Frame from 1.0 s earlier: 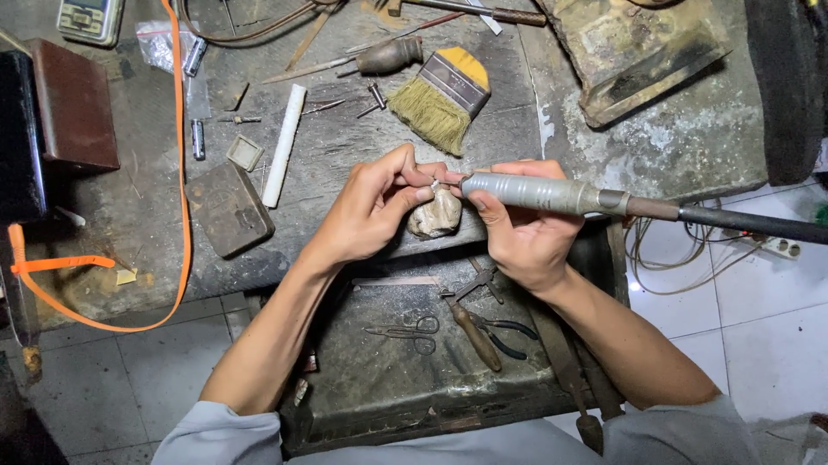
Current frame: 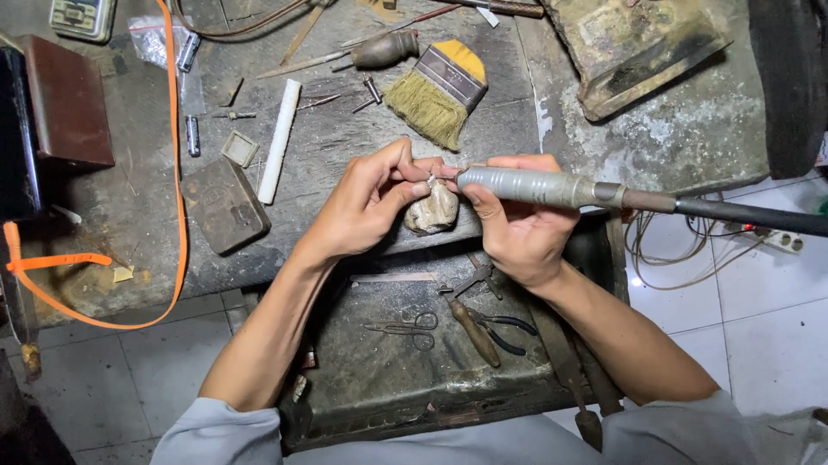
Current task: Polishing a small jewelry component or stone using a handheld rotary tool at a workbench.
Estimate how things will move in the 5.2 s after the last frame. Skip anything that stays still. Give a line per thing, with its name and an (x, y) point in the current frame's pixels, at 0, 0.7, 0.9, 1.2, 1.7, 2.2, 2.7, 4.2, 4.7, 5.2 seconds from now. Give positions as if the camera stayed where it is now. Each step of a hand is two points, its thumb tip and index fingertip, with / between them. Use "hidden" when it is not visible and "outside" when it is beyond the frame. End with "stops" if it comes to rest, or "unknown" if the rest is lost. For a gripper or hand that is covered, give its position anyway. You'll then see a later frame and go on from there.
gray rotary tool handpiece: (546, 189) (562, 193) (558, 196) (554, 198) (542, 201) (530, 197) (529, 189) (532, 187) (532, 187) (551, 197)
right hand: (472, 187)/(500, 169) (498, 181)/(529, 173) (494, 185)/(525, 176) (485, 187)/(517, 177) (470, 191)/(501, 178) (458, 191)/(487, 175) (460, 186)/(489, 170) (463, 183)/(490, 170) (464, 183)/(491, 171) (478, 185)/(507, 176)

